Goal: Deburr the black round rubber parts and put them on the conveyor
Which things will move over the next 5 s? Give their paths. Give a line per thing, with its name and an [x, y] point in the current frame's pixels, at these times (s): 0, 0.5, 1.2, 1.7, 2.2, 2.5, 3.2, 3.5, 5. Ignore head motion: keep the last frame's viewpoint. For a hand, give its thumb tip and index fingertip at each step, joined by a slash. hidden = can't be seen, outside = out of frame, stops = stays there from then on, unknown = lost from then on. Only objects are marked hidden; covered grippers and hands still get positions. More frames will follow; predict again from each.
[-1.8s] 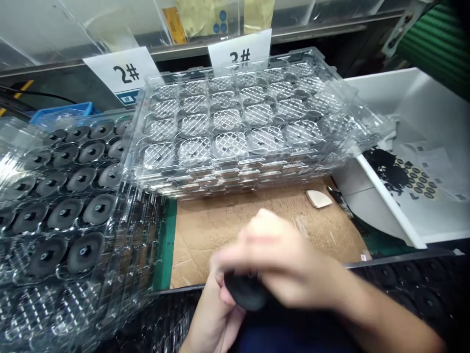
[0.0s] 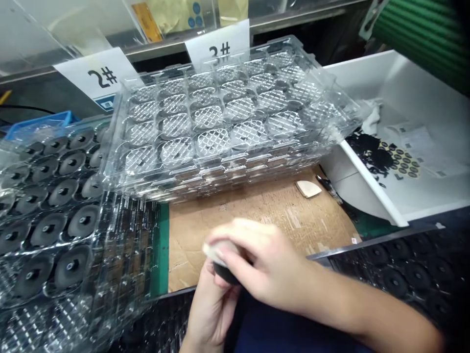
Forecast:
black round rubber part: [229, 267] [226, 261] [226, 259] [225, 258] [225, 253] [227, 251] [223, 251] [217, 257] [236, 306]
white wedge-shaped sponge pad: [218, 252] [234, 282] [216, 262] [269, 262] [246, 287] [262, 298] [231, 264] [257, 350] [218, 277]
left hand: [227, 260]/[223, 236] [230, 266]/[217, 235] [220, 265]/[219, 234] [215, 265]/[219, 234] [216, 256]/[218, 229] [206, 258]/[211, 229] [216, 262]/[215, 231] [209, 268]/[205, 234] [218, 291]/[231, 248]
right hand: [227, 265]/[210, 260] [259, 283]/[236, 275] [248, 266]/[227, 260] [266, 257]/[256, 257] [250, 284]/[233, 298] [262, 298]/[250, 300] [245, 267]/[227, 267] [247, 319]/[236, 332] [226, 282]/[207, 290]

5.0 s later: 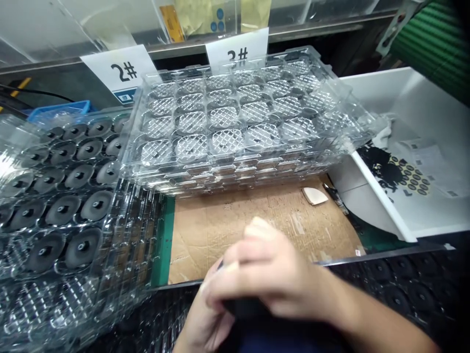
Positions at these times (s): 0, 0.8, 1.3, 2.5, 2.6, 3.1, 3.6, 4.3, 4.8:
black round rubber part: [242, 300] [241, 294] [232, 291] [221, 254] [218, 257] [212, 263] [233, 260] outside outside
white wedge-shaped sponge pad: [230, 269] [241, 272] [239, 295] [232, 266] [218, 258] [217, 268] [215, 280] [247, 242] [247, 242]
left hand: [226, 283]/[239, 245] [236, 274]/[262, 282] [245, 267]/[270, 278] [228, 270]/[212, 235] [227, 267]/[212, 236] [203, 283]/[194, 238] [226, 281]/[233, 243] outside/[203, 295] unknown
right hand: [238, 273]/[218, 280] [243, 301]/[238, 297] [251, 306]/[243, 309] [230, 259]/[214, 252] [230, 261]/[211, 247] [247, 241]/[223, 234] [239, 300]/[215, 296] [259, 244]/[251, 241] outside

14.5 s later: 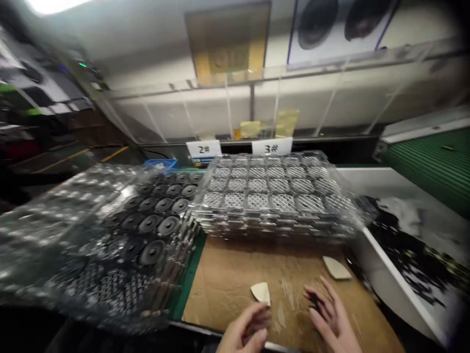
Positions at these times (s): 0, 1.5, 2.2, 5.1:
black round rubber part: hidden [224, 287] [244, 301] [254, 291]
white wedge-shaped sponge pad: [261, 292] [261, 293] [245, 288] hidden
right hand: [315, 304]/[319, 281] [264, 293]/[261, 280] [248, 286]/[236, 282] [270, 271]/[257, 269]

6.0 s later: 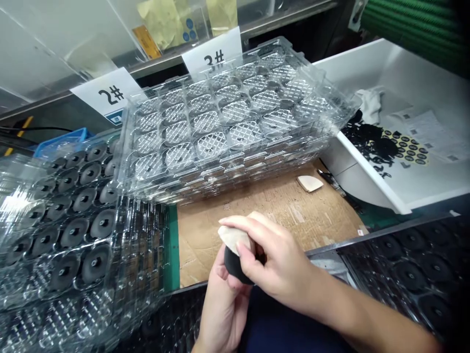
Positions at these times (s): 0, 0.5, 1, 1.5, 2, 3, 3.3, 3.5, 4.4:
black round rubber part: [241, 264] [225, 251] [205, 259] [210, 267] [221, 257] [225, 265] [232, 269] [217, 272] [214, 275]
white wedge-shaped sponge pad: [235, 239] [268, 235] [178, 274] [252, 261] [216, 269] [231, 281] [222, 250] [264, 234] [229, 282]
left hand: [245, 259]/[242, 232] [207, 259]/[217, 233] [209, 269]/[202, 237] [203, 279]/[203, 235] [219, 258]/[214, 228] [230, 264]/[222, 234] [225, 263]/[223, 231] [209, 277]/[214, 241] [213, 294]/[206, 245]
right hand: [242, 245]/[223, 223] [269, 234]/[259, 224] [206, 288]/[183, 273] [255, 271]/[235, 266] [252, 279]/[219, 279] [240, 284]/[219, 288] [250, 248]/[226, 250] [260, 229]/[252, 223] [235, 283]/[218, 262]

